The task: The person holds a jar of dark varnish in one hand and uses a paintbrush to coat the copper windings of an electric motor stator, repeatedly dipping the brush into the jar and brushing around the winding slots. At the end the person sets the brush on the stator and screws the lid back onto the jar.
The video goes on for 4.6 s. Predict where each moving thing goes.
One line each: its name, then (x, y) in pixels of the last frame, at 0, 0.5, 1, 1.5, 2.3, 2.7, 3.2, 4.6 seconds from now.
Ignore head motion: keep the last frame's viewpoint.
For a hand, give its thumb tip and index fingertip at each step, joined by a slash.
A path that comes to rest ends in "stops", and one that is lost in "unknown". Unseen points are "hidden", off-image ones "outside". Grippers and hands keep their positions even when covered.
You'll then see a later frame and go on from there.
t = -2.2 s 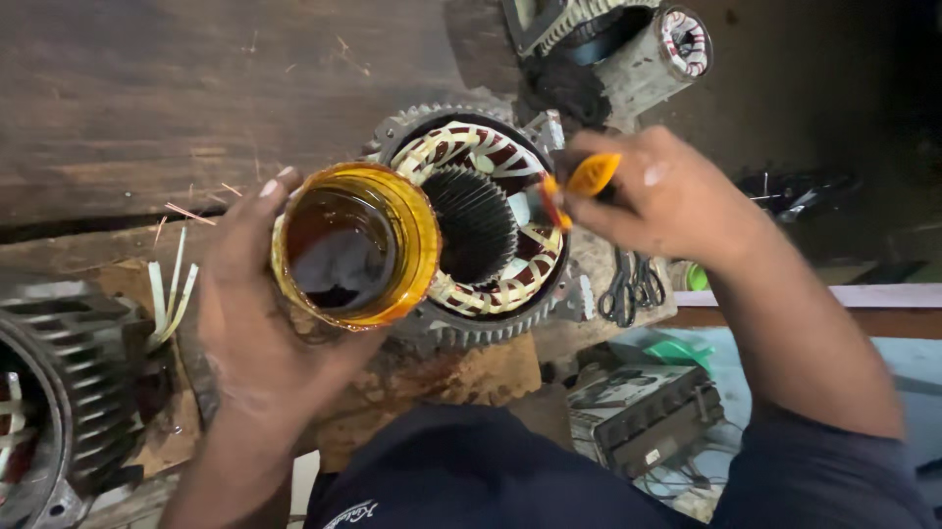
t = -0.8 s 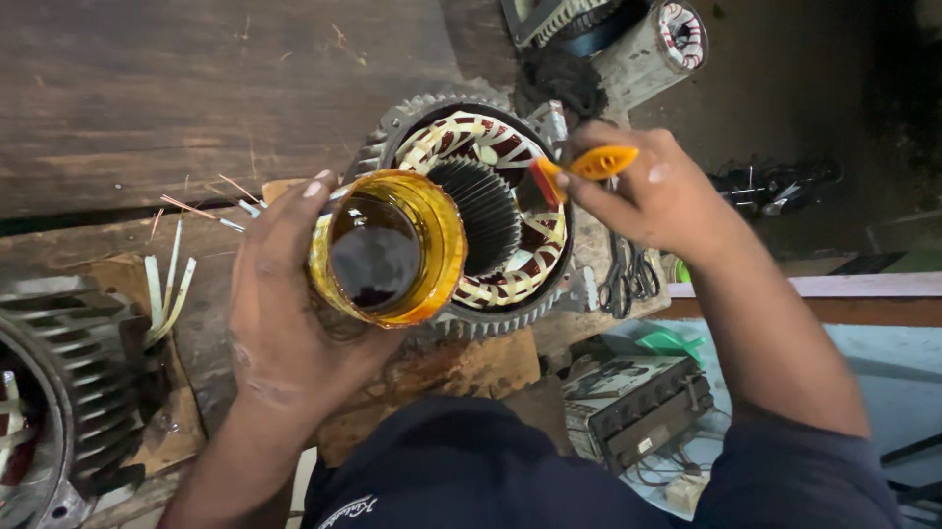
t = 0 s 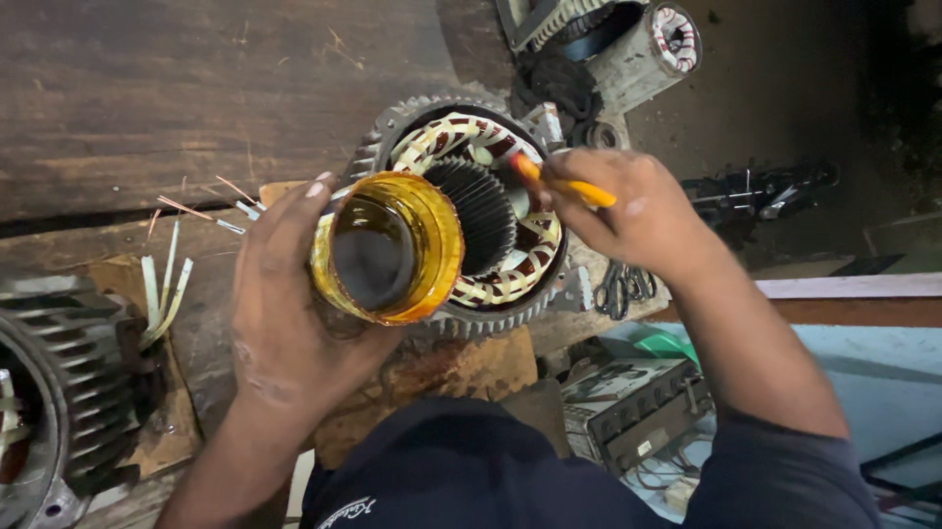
amber varnish jar: (387, 248) (389, 250) (381, 278) (413, 335) (434, 328) (438, 326) (426, 329) (446, 302)
orange-handled paintbrush: (556, 182) (570, 166) (665, 150) (608, 176) (560, 133) (559, 169) (625, 116) (560, 97)
left hand: (423, 291)/(315, 180) (420, 290)/(314, 190) (414, 316)/(315, 220) (466, 360)/(353, 311) (476, 354)/(377, 288) (478, 352)/(385, 284) (470, 353)/(366, 291) (483, 338)/(389, 253)
right hand: (556, 204)/(558, 181) (567, 182)/(568, 163) (663, 149)/(666, 142) (598, 179)/(603, 163) (553, 165)/(551, 132) (546, 184)/(546, 153) (601, 131)/(609, 101) (553, 111)/(547, 85)

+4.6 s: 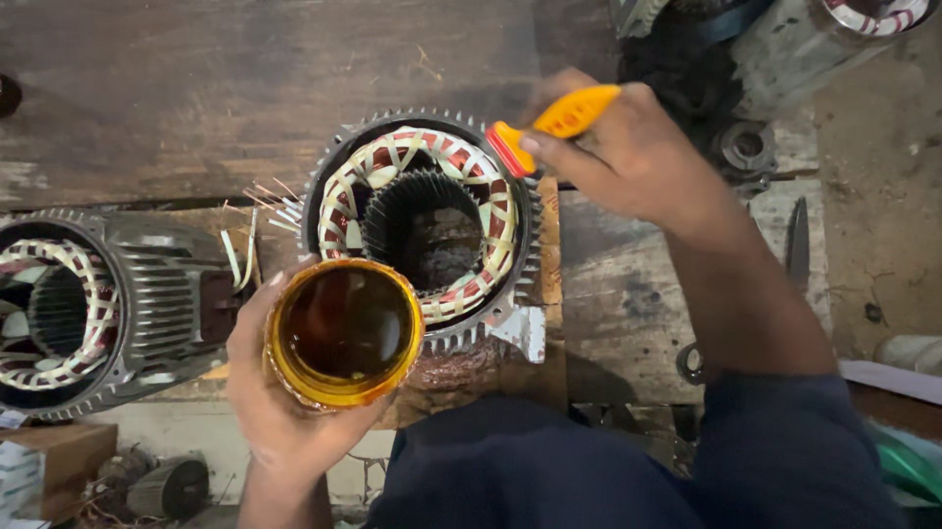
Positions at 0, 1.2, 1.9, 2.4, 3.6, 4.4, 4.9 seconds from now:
amber varnish jar: (344, 334) (335, 343) (338, 344) (339, 344) (311, 268) (343, 240) (394, 212)
orange-handled paintbrush: (545, 131) (584, 38) (520, 76) (502, 122) (615, 216) (419, 165) (483, 108)
left hand: (391, 378)/(282, 281) (385, 382)/(251, 303) (389, 384)/(256, 301) (386, 381)/(246, 306) (353, 320)/(241, 214) (376, 289)/(264, 190) (417, 266)/(312, 179)
right hand: (529, 148)/(531, 117) (587, 38)/(585, 29) (524, 55)/(530, 46) (497, 139)/(504, 101) (683, 224)/(736, 162) (413, 164)/(420, 136) (483, 91)/(482, 69)

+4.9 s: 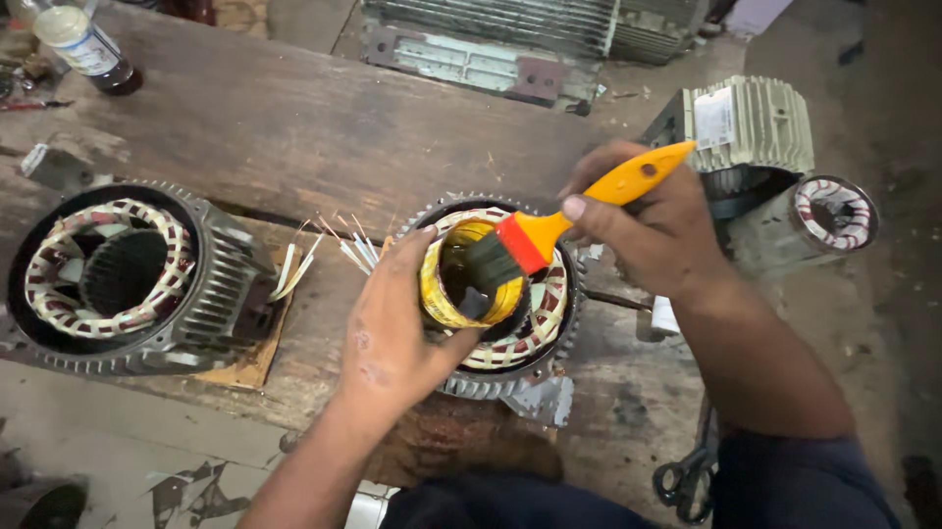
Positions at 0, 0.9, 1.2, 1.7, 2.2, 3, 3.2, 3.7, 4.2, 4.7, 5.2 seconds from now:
amber varnish jar: (473, 273) (431, 235) (373, 258) (350, 289) (338, 309) (353, 308) (361, 306) (364, 301) (358, 298) (352, 303) (338, 310)
orange-handled paintbrush: (571, 217) (661, 169) (614, 187) (597, 184) (612, 205) (610, 227) (598, 201) (628, 198) (604, 202) (538, 187) (517, 158)
left hand: (469, 324)/(424, 229) (450, 279)/(386, 191) (412, 298)/(329, 217) (406, 318)/(302, 243) (408, 334)/(335, 251) (414, 338)/(337, 257) (414, 339)/(337, 257) (414, 339)/(336, 257) (410, 336)/(331, 255) (403, 335)/(321, 257) (394, 340)/(312, 261)
right hand: (577, 206)/(577, 191) (690, 151)/(684, 141) (630, 183)/(624, 171) (594, 198)/(586, 188) (600, 214)/(593, 201) (589, 239)/(590, 227) (587, 210)/(587, 200) (602, 203)/(604, 188) (585, 214)/(588, 201) (539, 204)/(542, 194) (515, 172)/(513, 165)

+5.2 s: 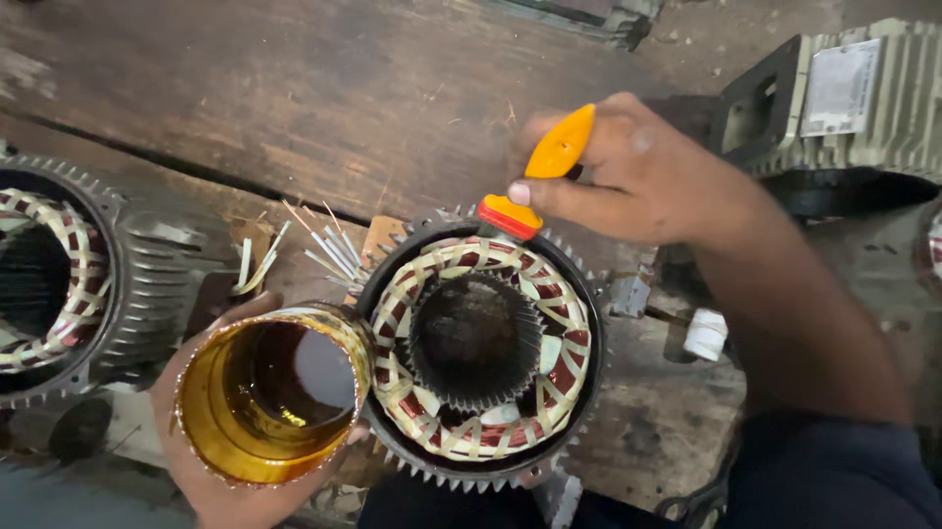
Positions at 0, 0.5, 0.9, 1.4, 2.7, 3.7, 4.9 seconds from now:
amber varnish jar: (272, 395) (270, 420) (282, 407) (225, 406) (304, 368) (318, 358) (311, 212)
orange-handled paintbrush: (536, 176) (675, 288) (536, 233) (594, 217) outside (522, 389) (589, 351)
left hand: (351, 429)/(236, 325) (336, 461)/(223, 340) (337, 458)/(218, 351) (278, 465)/(159, 350) (328, 423)/(241, 302) (328, 402)/(247, 289) (348, 243)/(265, 166)
right hand: (530, 200)/(530, 183) (655, 292)/(659, 272) (532, 252)/(530, 222) (624, 199)/(632, 192) outside (531, 374)/(556, 367) (578, 374)/(645, 372)

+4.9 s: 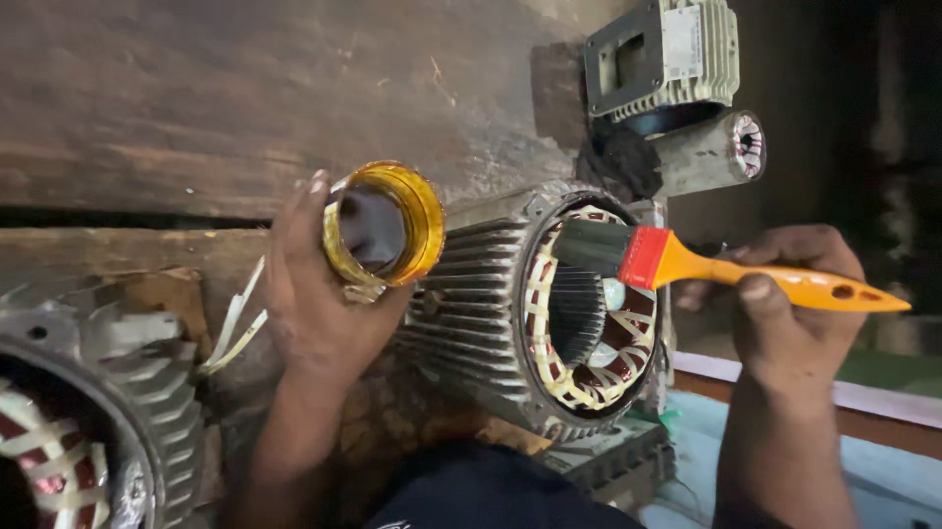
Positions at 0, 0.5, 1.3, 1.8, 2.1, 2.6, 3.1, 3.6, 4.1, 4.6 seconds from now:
amber varnish jar: (381, 226) (380, 262) (385, 272) (408, 318) (421, 382) (438, 475) (485, 519) (582, 454) (608, 459) (584, 428)
orange-handled paintbrush: (721, 270) (721, 304) (653, 377) (672, 459) (629, 423) (659, 485) (717, 431) (830, 436) (678, 411) (735, 346)
left hand: (421, 250)/(312, 181) (433, 290)/(308, 219) (422, 298)/(309, 225) (446, 344)/(333, 276) (457, 401)/(346, 347) (468, 478)/(369, 457) (516, 525)/(434, 493) (569, 483)/(568, 455) (582, 476)/(602, 468) (561, 460)/(570, 435)
right hand: (756, 287)/(755, 271) (718, 316)/(739, 291) (610, 382)/(670, 394) (636, 493)/(655, 457) (627, 457)/(635, 427) (645, 513)/(644, 478) (712, 456)/(700, 440) (805, 442)/(849, 422) (669, 432)/(671, 396) (755, 338)/(750, 309)

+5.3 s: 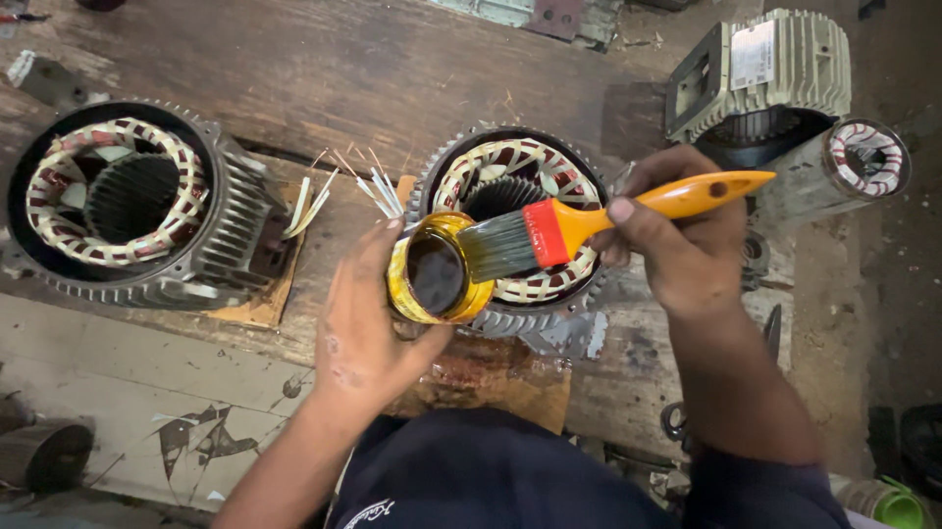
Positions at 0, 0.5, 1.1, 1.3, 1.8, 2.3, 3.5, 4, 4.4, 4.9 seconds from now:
amber varnish jar: (440, 269) (397, 272) (351, 299) (354, 300) (351, 307) (352, 310) (321, 272) (354, 147) (375, 138) (390, 152)
orange-handled paintbrush: (609, 217) (663, 226) (597, 206) (553, 223) (554, 284) (640, 290) (681, 263) (671, 352) (663, 341) (597, 271)
left hand: (440, 317)/(389, 222) (423, 313)/(343, 231) (395, 333)/(303, 262) (397, 338)/(309, 266) (391, 345)/(298, 271) (394, 349)/(305, 272) (377, 319)/(279, 238) (392, 216)/(323, 112) (399, 196)/(345, 103) (389, 205)/(359, 120)
right hand: (619, 204)/(633, 189) (698, 207)/(689, 195) (603, 198)/(597, 186) (562, 213)/(559, 198) (557, 306)/(551, 283) (623, 316)/(612, 284) (678, 258)/(701, 241) (690, 365)/(732, 362) (661, 353)/(718, 347) (563, 306)/(612, 250)

